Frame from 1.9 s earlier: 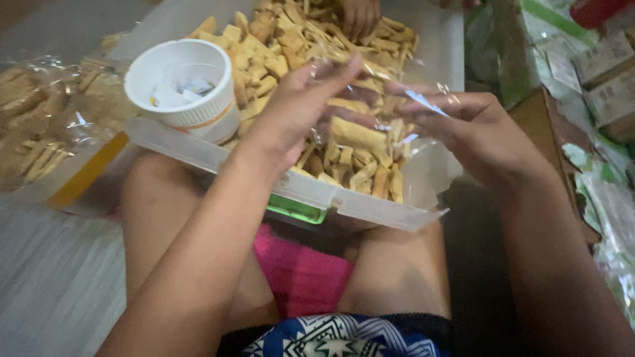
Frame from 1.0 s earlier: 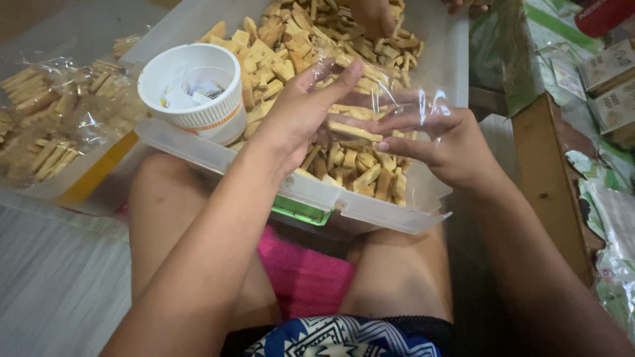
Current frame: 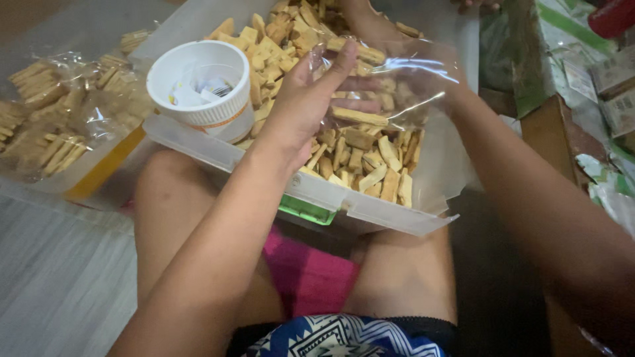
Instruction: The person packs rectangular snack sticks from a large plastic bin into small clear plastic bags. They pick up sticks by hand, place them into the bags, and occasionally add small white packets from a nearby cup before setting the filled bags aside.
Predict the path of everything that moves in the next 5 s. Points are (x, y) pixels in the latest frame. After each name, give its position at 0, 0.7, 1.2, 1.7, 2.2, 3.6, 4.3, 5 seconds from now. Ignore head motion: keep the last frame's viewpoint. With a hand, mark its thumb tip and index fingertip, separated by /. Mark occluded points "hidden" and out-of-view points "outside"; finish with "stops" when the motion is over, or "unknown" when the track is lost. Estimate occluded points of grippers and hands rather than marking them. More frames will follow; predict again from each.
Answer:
clear plastic bag with snack sticks: (382, 83) (390, 93) (395, 98) (392, 99) (376, 77) (380, 73) (387, 82) (382, 83)
golden snack stick: (360, 117) (368, 127) (370, 133) (369, 136) (359, 112) (363, 112) (365, 120) (365, 119)
golden snack stick: hidden (430, 97) (378, 124) (371, 124) (356, 103) (361, 101) (364, 109) (363, 109)
golden snack stick: hidden hidden hidden hidden hidden (484, 69) (482, 70) (420, 76)
left hand: (353, 48)/(355, 58) (367, 51)/(367, 67) (370, 60)/(368, 66) (381, 59)/(375, 66) (346, 47)/(347, 59) (347, 33)/(358, 51) (356, 42)/(365, 60) (357, 42)/(366, 60)
right hand: (390, 109)/(371, 69) (458, 122)/(456, 107) (405, 150)/(400, 123) (402, 144)/(394, 122) (447, 58)/(442, 50) (504, 84)/(502, 67) (498, 83)/(508, 67) (438, 97)/(453, 73)

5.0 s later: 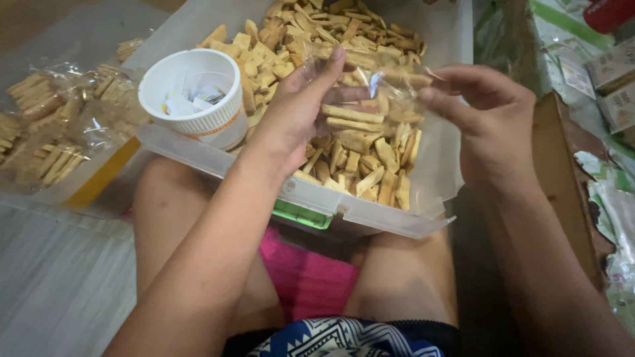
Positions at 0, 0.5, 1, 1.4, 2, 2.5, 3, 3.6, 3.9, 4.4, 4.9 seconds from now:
clear plastic bag with snack sticks: (369, 87) (366, 85) (369, 88) (370, 89) (379, 102) (379, 105) (381, 108) (383, 109) (378, 114) (380, 119) (383, 113)
golden snack stick: (354, 124) (353, 123) (356, 128) (353, 128) (360, 138) (360, 139) (359, 139) (364, 140) (365, 148) (367, 157) (371, 150)
golden snack stick: (352, 114) (351, 112) (355, 117) (352, 116) (361, 127) (359, 128) (360, 128) (362, 130) (361, 136) (362, 145) (365, 139)
golden snack stick: (407, 79) (449, 92) (432, 112) (471, 92) (404, 99) (365, 114) (364, 119) (367, 120) (363, 125) (363, 136) (366, 128)
left hand: (342, 49)/(353, 66) (332, 49)/(350, 64) (343, 47)/(359, 65) (339, 49)/(354, 65) (353, 58)/(362, 77) (357, 70)/(364, 78) (359, 69)/(354, 73) (359, 79)/(362, 84) (368, 84)/(369, 86) (371, 89)/(352, 80) (369, 84)/(368, 84)
right hand: (426, 100)/(440, 76) (484, 101)/(487, 83) (458, 118)/(467, 101) (504, 104)/(508, 91) (428, 127)/(439, 107) (390, 130)/(393, 110) (399, 143)/(400, 124) (406, 136)/(397, 128) (386, 139)/(373, 118) (382, 145)/(366, 125) (389, 140)/(379, 123)

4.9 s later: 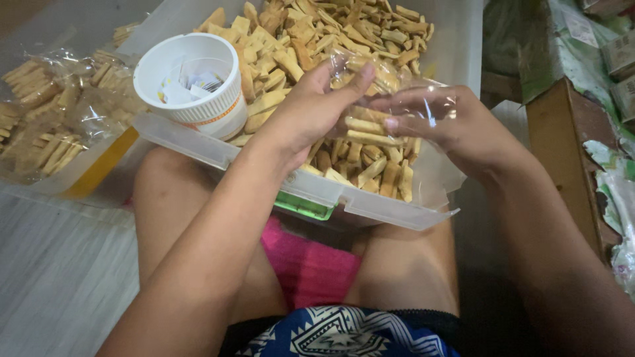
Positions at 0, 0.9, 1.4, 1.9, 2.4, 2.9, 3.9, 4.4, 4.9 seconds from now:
clear plastic bag with snack sticks: (385, 99) (387, 100) (371, 84) (371, 79) (382, 90) (384, 85) (395, 97) stops
golden snack stick: (373, 138) (371, 140) (359, 123) (363, 121) (369, 132) (367, 126) (371, 143) stops
golden snack stick: (367, 126) (369, 129) (358, 113) (361, 112) (368, 122) (365, 117) (370, 133) stops
golden snack stick: (368, 115) (368, 119) (356, 103) (358, 101) (368, 112) (363, 106) (370, 121) stops
left hand: (371, 68)/(370, 69) (369, 69)/(363, 68) (344, 48)/(347, 51) (347, 40)/(349, 44) (363, 47)/(365, 56) (360, 45)/(347, 49) (374, 66)/(381, 65) (383, 67)/(389, 73) (387, 73)/(395, 79)
right hand: (391, 128)/(381, 110) (398, 121)/(383, 107) (443, 26)/(441, 21) (475, 68)/(445, 82) (414, 97)/(408, 81) (442, 85)/(443, 86) (404, 97)/(416, 71) (412, 92)/(425, 74) (411, 95)/(428, 76)

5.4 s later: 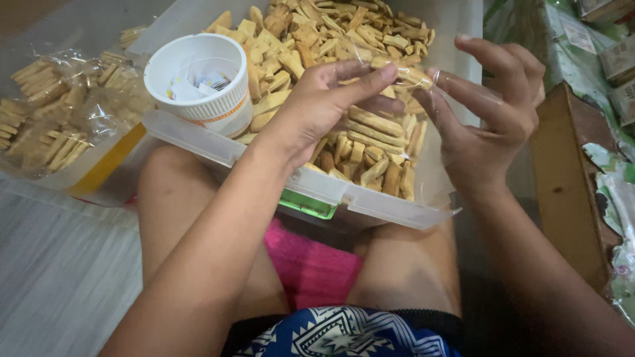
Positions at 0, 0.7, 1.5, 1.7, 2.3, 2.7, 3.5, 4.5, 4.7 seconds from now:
clear plastic bag with snack sticks: (401, 99) (371, 69) (367, 64) (368, 65) (370, 67) (373, 75) (374, 66) (388, 86) (389, 86)
golden snack stick: (376, 143) (356, 112) (352, 108) (352, 109) (356, 110) (358, 119) (358, 111) (363, 129) (363, 126)
golden snack stick: (376, 133) (353, 104) (350, 99) (349, 100) (353, 102) (356, 110) (355, 102) (363, 118) (362, 116)
golden snack stick: (376, 122) (351, 94) (348, 89) (347, 91) (350, 91) (354, 99) (353, 92) (362, 108) (362, 107)
golden snack stick: hidden hidden hidden hidden (447, 50) (464, 67) (486, 66) (371, 92) (368, 97)
left hand: (390, 72)/(397, 75) (350, 39)/(352, 50) (344, 36)/(345, 44) (344, 36)/(344, 45) (344, 38)/(349, 46) (355, 37)/(359, 51) (345, 28)/(355, 43) (367, 51)/(374, 61) (364, 51)/(372, 61)
right hand: (420, 99)/(434, 79) (386, 102)/(374, 83) (373, 130)/(368, 119) (359, 137)/(362, 122) (468, 63)/(465, 56) (496, 77)/(485, 86) (531, 71)/(518, 73) (391, 114)/(402, 85) (389, 119)/(398, 94)

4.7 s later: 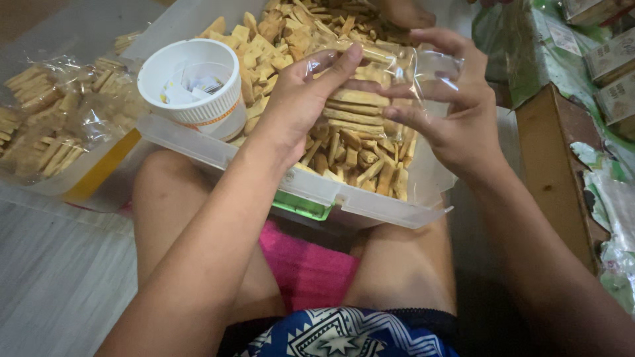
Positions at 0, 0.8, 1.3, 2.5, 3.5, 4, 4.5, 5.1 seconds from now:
clear plastic bag with snack sticks: (379, 87) (356, 68) (359, 67) (371, 79) (371, 84) (368, 81) (368, 85) (373, 82)
golden snack stick: (355, 127) (344, 111) (345, 109) (352, 119) stops
golden snack stick: (353, 117) (342, 102) (343, 101) (350, 110) stops
golden snack stick: (353, 108) (339, 93) (341, 92) (348, 102) stops
golden snack stick: (359, 98) (343, 84) (344, 82) (353, 92) (356, 97) (350, 94) (351, 97) (355, 94)
golden snack stick: hidden hidden (450, 60) (398, 76) (362, 86) (354, 82) (356, 86) (360, 82)
left hand: (354, 53)/(363, 64) (332, 38)/(338, 49) (335, 33)/(341, 50) (346, 43)/(353, 54) (351, 53)/(355, 61) (342, 50)/(347, 59) (345, 52)/(348, 61) (350, 47)/(353, 59)
right hand: (380, 120)/(388, 95) (378, 105)/(385, 104) (466, 68)/(464, 52) (420, 95)/(428, 71) (403, 108)/(401, 88) (390, 78)/(384, 59) (381, 70)/(370, 75) (416, 79)/(401, 54)

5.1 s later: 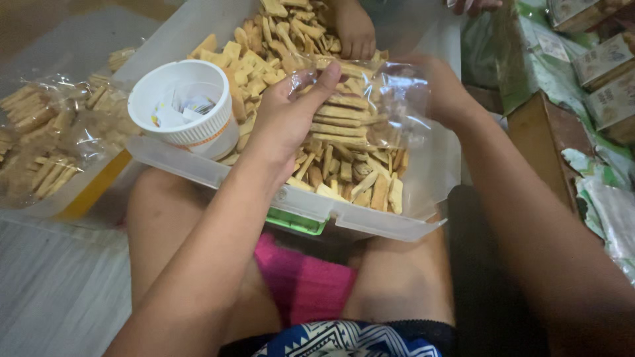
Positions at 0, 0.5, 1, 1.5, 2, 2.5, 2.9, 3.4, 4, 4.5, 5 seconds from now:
clear plastic bag with snack sticks: (359, 101) (361, 98) (362, 96) (361, 97) (361, 105) (357, 95) (351, 93) (352, 90) (347, 83) stops
golden snack stick: (338, 140) (340, 136) (339, 135) (340, 137) (341, 145) (336, 132) (332, 131) (333, 128) stops
golden snack stick: (338, 130) (339, 128) (339, 128) (338, 128) (341, 135) (335, 124) (331, 123) (332, 120) stops
golden snack stick: (337, 122) (338, 120) (338, 119) (337, 118) (340, 127) (334, 116) (330, 114) (331, 111) (327, 106) stops
golden snack stick: (342, 113) (342, 110) (341, 109) (341, 109) (344, 117) (336, 106) (333, 105) (333, 102) (330, 97) stops
golden snack stick: (346, 101) (345, 99) (346, 97) (344, 97) (349, 107) (340, 95) (336, 94) (335, 92) (331, 86) stops
golden snack stick: hidden (445, 110) (452, 101) (414, 99) (360, 94) (344, 84) (338, 82) (338, 80) (334, 74) stops
left hand: (334, 70)/(339, 78) (333, 66)/(340, 77) (331, 64)/(337, 72) (330, 65)/(339, 76) (337, 73)/(346, 82) (325, 63)/(334, 74) (321, 62)/(328, 71) (315, 58)/(324, 67) (311, 58)/(318, 66) (309, 57)/(318, 65) (310, 60)/(316, 74)
right hand: (404, 92)/(388, 68) (448, 120)/(446, 98) (457, 113)/(463, 96) (434, 119)/(432, 102) (385, 113)/(394, 95) (450, 83)/(451, 61) (366, 126)/(364, 119) (373, 145)/(362, 133) (383, 120)/(380, 111) (377, 199)/(370, 192) (372, 204)/(372, 199)

